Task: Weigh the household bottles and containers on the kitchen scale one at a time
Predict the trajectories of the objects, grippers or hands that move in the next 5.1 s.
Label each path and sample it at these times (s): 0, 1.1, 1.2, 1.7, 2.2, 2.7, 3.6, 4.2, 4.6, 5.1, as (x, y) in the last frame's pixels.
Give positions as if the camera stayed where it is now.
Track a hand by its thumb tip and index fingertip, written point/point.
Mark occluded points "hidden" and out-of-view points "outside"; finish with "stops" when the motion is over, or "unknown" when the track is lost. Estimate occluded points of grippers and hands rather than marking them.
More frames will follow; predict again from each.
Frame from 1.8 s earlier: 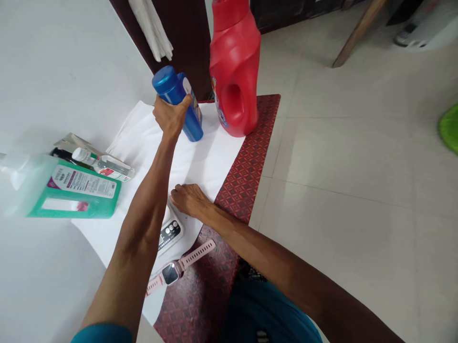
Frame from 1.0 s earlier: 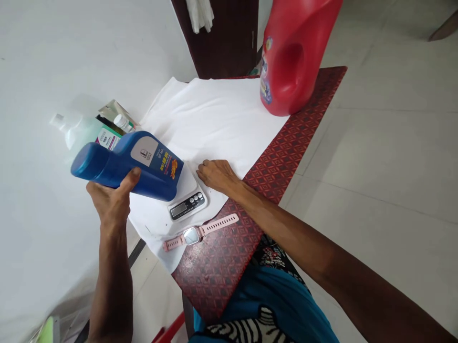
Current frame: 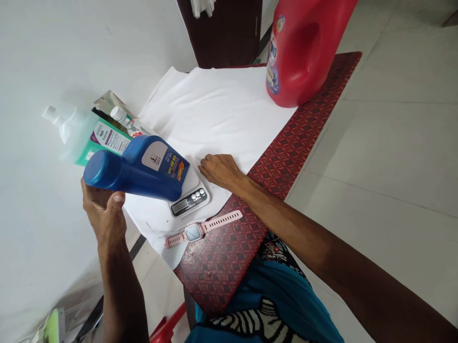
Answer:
blue plastic bottle: (145, 170) (114, 175) (116, 171) (84, 170) stops
red OMO detergent bottle: (305, 46) (305, 46) (305, 46) (305, 46) (305, 46) outside (119, 118) (132, 160) stops
left hand: (121, 189)/(110, 164) (121, 177)/(104, 175) (124, 175)/(107, 171) (116, 160)/(74, 155) (385, 21)/(324, 37) outside/(302, 42) (82, 139)/(111, 180) (116, 178)/(126, 204) (108, 192)/(130, 203) unknown
right hand: (201, 166)/(204, 169) (201, 165)/(206, 169) (201, 165)/(206, 169) (201, 165)/(203, 168) (195, 167)/(195, 163) unknown

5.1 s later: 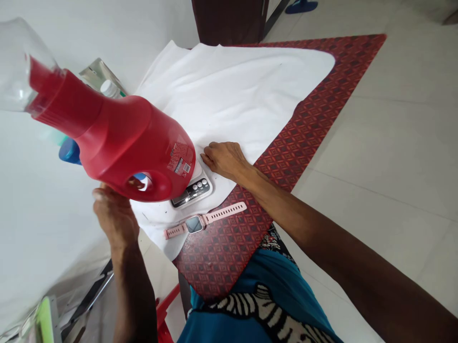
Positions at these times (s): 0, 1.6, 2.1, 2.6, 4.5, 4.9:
blue plastic bottle: (70, 152) (70, 152) (70, 152) (110, 152) (94, 179) (115, 173)
red OMO detergent bottle: (129, 145) (135, 69) (138, 79) stops
right hand: (203, 153)/(207, 158) (206, 153)/(205, 159) (204, 153)/(206, 159) (203, 153)/(206, 158) (136, 177)/(140, 126) (148, 169)/(166, 144)

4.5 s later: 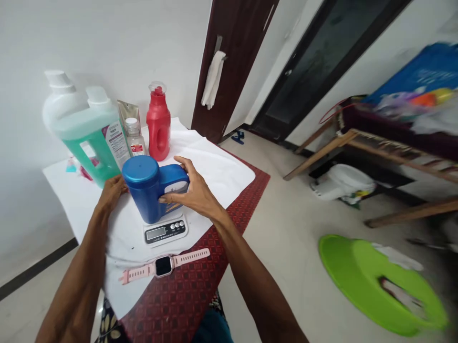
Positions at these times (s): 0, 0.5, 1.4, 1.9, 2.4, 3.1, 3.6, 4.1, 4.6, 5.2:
blue plastic bottle: (154, 189) (154, 187) (241, 163) (209, 178) stops
green liquid detergent bottle: (97, 141) (97, 141) (97, 141) (97, 141) (104, 147) (122, 154) (127, 131) (160, 176) (158, 170) (155, 173)
right hand: (156, 197)/(168, 161) (165, 194)/(181, 181) (246, 155)/(264, 158) (105, 178)/(116, 167) (78, 165)/(94, 165) (108, 152)/(130, 163) (112, 126)/(144, 149) (160, 183)/(185, 200) (166, 186)/(180, 195) (173, 186)/(176, 190)

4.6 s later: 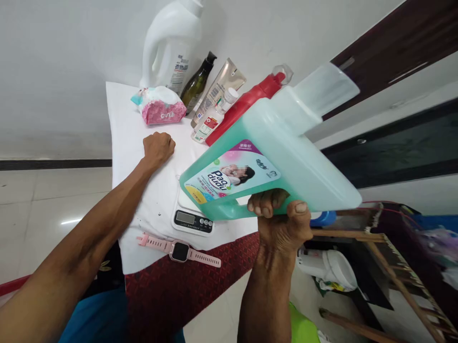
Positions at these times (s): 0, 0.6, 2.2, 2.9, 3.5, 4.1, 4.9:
red OMO detergent bottle: (247, 103) (247, 103) (247, 103) (248, 118) (301, 166) (261, 171) (264, 169)
green liquid detergent bottle: (259, 164) (258, 165) (319, 169) stops
right hand: (294, 198)/(272, 209) (314, 208)/(271, 200) (300, 161)/(330, 170) (248, 114)/(243, 133) (308, 179)/(295, 202) (269, 197)/(264, 219) (305, 214)/(278, 200)

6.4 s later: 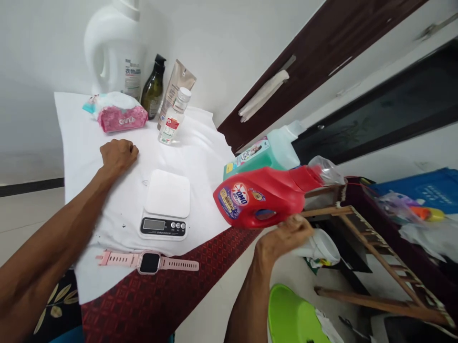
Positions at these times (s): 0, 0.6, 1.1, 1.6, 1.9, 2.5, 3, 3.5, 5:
small clear bottle with white cap: (174, 116) (171, 122) (202, 131) (190, 186) (191, 184) (188, 182) (195, 170) (227, 157) (247, 150)
beige squeeze tube: (176, 88) (176, 88) (176, 88) (176, 88) (176, 88) (176, 88) (176, 88) (176, 88) (210, 104)
right hand: (307, 217)/(305, 220) (166, 102)/(182, 109) (204, 112)/(210, 116) (187, 178)/(198, 177) (189, 184)/(200, 169) (209, 220)/(212, 218) (195, 153)/(207, 154) (232, 144)/(249, 140) (205, 107)/(212, 111)

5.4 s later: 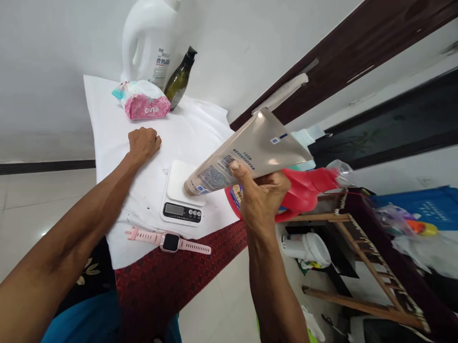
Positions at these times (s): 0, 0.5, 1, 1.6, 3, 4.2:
beige squeeze tube: (243, 155) (235, 158) (236, 157) (250, 149) (251, 155) (251, 155)
pink wet wipes pack: (144, 100) (144, 100) (144, 100) (144, 100) (147, 114) (196, 180)
left hand: (156, 138)/(153, 143) (156, 138)/(154, 144) (157, 138)/(154, 143) (157, 138)/(154, 143) (149, 117)/(154, 126) (155, 126)/(154, 138)
right hand: (231, 161)/(239, 169) (239, 180)/(246, 164) (235, 162)/(238, 160) (258, 147)/(264, 144) (144, 113)/(151, 105) (242, 165)/(252, 152)

